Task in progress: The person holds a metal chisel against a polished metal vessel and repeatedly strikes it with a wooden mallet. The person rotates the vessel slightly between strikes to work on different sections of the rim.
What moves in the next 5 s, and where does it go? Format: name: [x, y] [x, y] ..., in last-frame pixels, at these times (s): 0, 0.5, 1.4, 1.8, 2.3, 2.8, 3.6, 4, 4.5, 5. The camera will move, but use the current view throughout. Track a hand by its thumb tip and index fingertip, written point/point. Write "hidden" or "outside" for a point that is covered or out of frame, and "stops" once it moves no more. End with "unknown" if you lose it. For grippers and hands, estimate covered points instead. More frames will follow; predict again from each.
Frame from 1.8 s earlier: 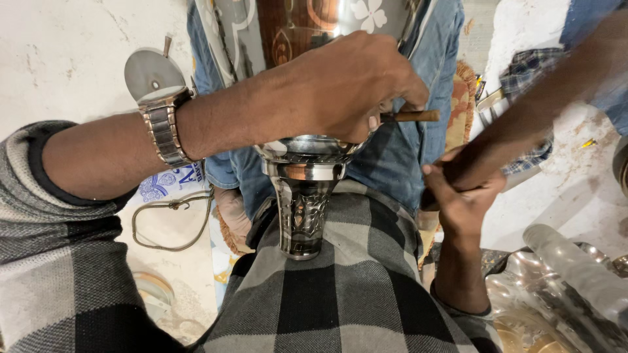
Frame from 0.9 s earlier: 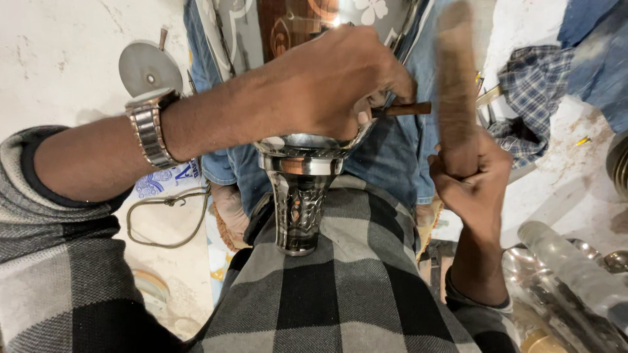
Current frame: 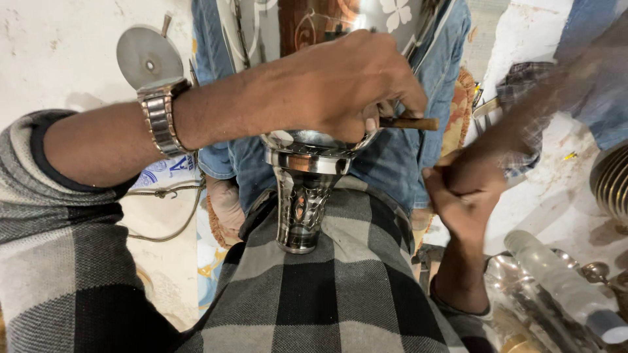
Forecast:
wooden mallet stick: [525, 116] [535, 144] [536, 201] [527, 266] [491, 218] [521, 273] [556, 233] [573, 214] [471, 104] [410, 84]
metal chisel: [402, 123] [402, 134] [397, 153] [391, 163] [399, 174] [394, 169] [398, 159] [389, 140] [333, 91] [331, 97]
polished engraved metal vessel: [319, 44] [319, 39] [306, 124] [303, 118] [316, 116] [313, 110] [310, 110] [317, 139] [353, 75] [323, 54]
left hand: [358, 103]/[408, 101] [359, 118]/[407, 107] [390, 133]/[422, 144] [394, 138]/[418, 152] [373, 141]/[389, 152] [379, 149]/[381, 139] [379, 116]/[389, 138] [337, 102]/[352, 118] [330, 96]/[331, 64] [298, 106]/[324, 56]
right hand: [427, 171]/[447, 197] [428, 178]/[440, 181] [410, 187]/[423, 196] [428, 192]/[446, 199] [421, 184]/[420, 174] [420, 185]/[418, 178] [446, 188]/[442, 184] [458, 194]/[472, 211] [393, 168]/[408, 159] [396, 150]/[413, 139]

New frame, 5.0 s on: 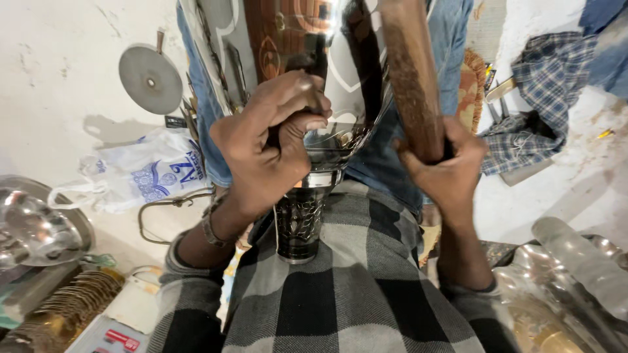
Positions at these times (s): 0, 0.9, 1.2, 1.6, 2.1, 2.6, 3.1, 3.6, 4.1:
wooden mallet stick: [412, 74] [293, 43] [462, 55] [477, 85] [493, 171] [451, 124] [423, 41] [404, 34] [294, 121]
metal chisel: [318, 106] [315, 117] [336, 104] [363, 115] [375, 145] [317, 99] [310, 104] [311, 125] hidden
polished engraved metal vessel: [304, 64] [336, 121] [306, 70] [313, 60] [301, 43] [335, 61] [300, 70] [303, 80] [308, 58]
left hand: [287, 117]/[302, 68] [300, 129]/[302, 105] [309, 136]/[318, 98] [302, 109]/[348, 98] [363, 141]/[380, 129] [313, 95]/[335, 53] [294, 121]/[304, 88] [298, 138]/[294, 106] [314, 200]/[314, 196]
right hand: [401, 145]/[419, 133] [463, 130]/[454, 81] [452, 120]/[461, 91] [437, 158]/[448, 146] [412, 185]/[438, 178] [402, 179]/[415, 168] [474, 121]/[476, 89] [450, 114]/[423, 74] [448, 133]/[443, 92]

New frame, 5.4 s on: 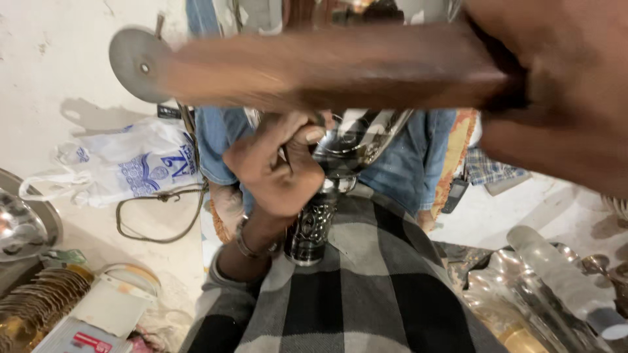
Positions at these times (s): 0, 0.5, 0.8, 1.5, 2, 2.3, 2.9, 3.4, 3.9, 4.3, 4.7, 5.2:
wooden mallet stick: [339, 69] [270, 57] [435, 56] [439, 119] [434, 176] [452, 145] [474, 79] [540, 203] [409, 218] [453, 295] [415, 238] [470, 127]
metal chisel: [319, 120] [351, 113] [371, 108] [381, 126] [388, 153] [372, 117] [362, 124] [389, 150] [388, 184] [373, 197] [373, 191] [378, 112]
polished engraved metal vessel: [348, 132] [357, 131] [318, 70] [328, 64] [334, 48] [337, 45] [327, 75] [332, 60] [332, 42] [302, 132] [301, 122] [325, 72]
left hand: [299, 127]/[308, 113] [311, 127]/[302, 106] [324, 127]/[362, 94] [319, 129]/[378, 111] [348, 122]/[397, 135] [354, 121]/[393, 101] [328, 138]/[356, 107] [350, 129]/[404, 129] [370, 159]/[410, 177] [372, 168]/[393, 183] [362, 157]/[376, 167] [343, 127]/[376, 99]
right hand: [468, 121]/[451, 57] [438, 125]/[429, 75] [422, 126]/[426, 109] [443, 169]/[449, 155] [425, 194]/[439, 190] [404, 194]/[418, 187] [436, 147]/[453, 140] [430, 187]/[444, 190] [402, 190]/[409, 189] [412, 198]/[424, 204] [407, 192]/[416, 191] [394, 161]/[407, 160]

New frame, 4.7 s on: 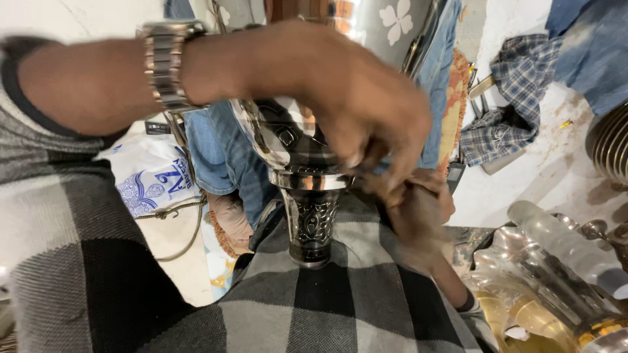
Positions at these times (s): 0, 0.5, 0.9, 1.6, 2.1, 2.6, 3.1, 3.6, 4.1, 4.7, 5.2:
wooden mallet stick: [419, 226] [461, 109] [406, 112] [504, 88] [516, 97] [401, 147] [424, 123] [501, 120] [371, 121] [317, 110] [275, 82]
metal chisel: [375, 183] [371, 104] [371, 123] [342, 127] [364, 137] [383, 147] [375, 125] [367, 128] hidden hidden hidden
polished engraved metal vessel: [294, 123] [314, 70] [320, 68] [313, 72] [306, 74] [309, 70] [314, 68] [314, 68] [309, 48] [310, 48] [318, 23]
left hand: [359, 150]/[375, 160] [338, 123]/[368, 91] [318, 132]/[374, 99] [298, 154]/[337, 110] [321, 150]/[357, 119] [331, 134]/[380, 131] [303, 128]/[367, 110] [302, 133]/[362, 116] [300, 153]/[340, 120] [302, 160]/[311, 142] [293, 160]/[296, 130]
right hand: [406, 181]/[415, 179] [389, 152]/[402, 149] [373, 159]/[387, 151] [443, 139]/[459, 138] [448, 166]/[445, 150] [397, 190]/[404, 180] [383, 182]/[392, 176] [420, 172]/[427, 168] [436, 157]/[442, 149] [441, 138]/[468, 125] [445, 152]/[464, 124]

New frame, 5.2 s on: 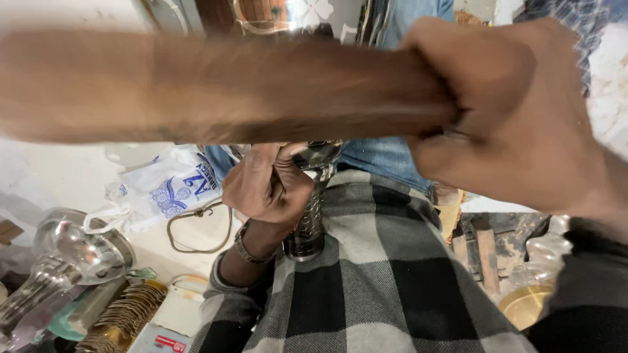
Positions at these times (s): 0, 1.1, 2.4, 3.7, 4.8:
wooden mallet stick: [231, 88] [465, 121] [297, 79] [438, 123] [387, 102]
metal chisel: hidden [358, 134] [309, 126] [364, 129] hidden
polished engraved metal vessel: [280, 20] [287, 61] [281, 14] [284, 59] [279, 67]
left hand: [281, 158]/[273, 129] [302, 134]/[352, 112] [302, 153]/[295, 128] [308, 121]/[362, 107] [268, 141]/[272, 132]
right hand: [424, 135]/[438, 101] [404, 169]/[418, 160] [445, 112]/[442, 78] [419, 173]/[427, 165] [510, 126]/[506, 93]

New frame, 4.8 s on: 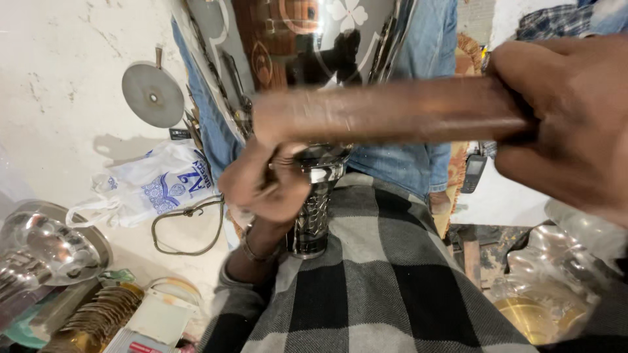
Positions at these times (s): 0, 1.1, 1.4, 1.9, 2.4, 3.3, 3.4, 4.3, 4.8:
wooden mallet stick: [392, 111] [398, 117] [363, 88] [363, 127] [455, 102] [563, 79] [405, 134] [496, 105] [592, 87]
metal chisel: hidden [321, 133] [319, 136] [337, 132] [355, 128] [342, 127] [347, 125] [398, 102] [402, 109]
polished engraved metal vessel: [299, 67] [295, 56] [264, 126] [294, 66] [295, 66] [298, 71] [298, 70] [308, 35] [308, 31]
left hand: [280, 138]/[287, 129] [310, 156]/[310, 124] [299, 156]/[298, 130] [306, 159]/[311, 148] [316, 151]/[338, 120] [311, 155]/[332, 106] [313, 153]/[332, 111] [355, 100]/[405, 77] [360, 93]/[420, 87]
right hand: [507, 140]/[505, 109] [476, 156]/[461, 109] [461, 141]/[459, 92] [459, 149]/[434, 123] [470, 164]/[485, 108] [485, 154]/[502, 118] [485, 164]/[476, 136] [426, 147]/[439, 142] [449, 145]/[470, 137]

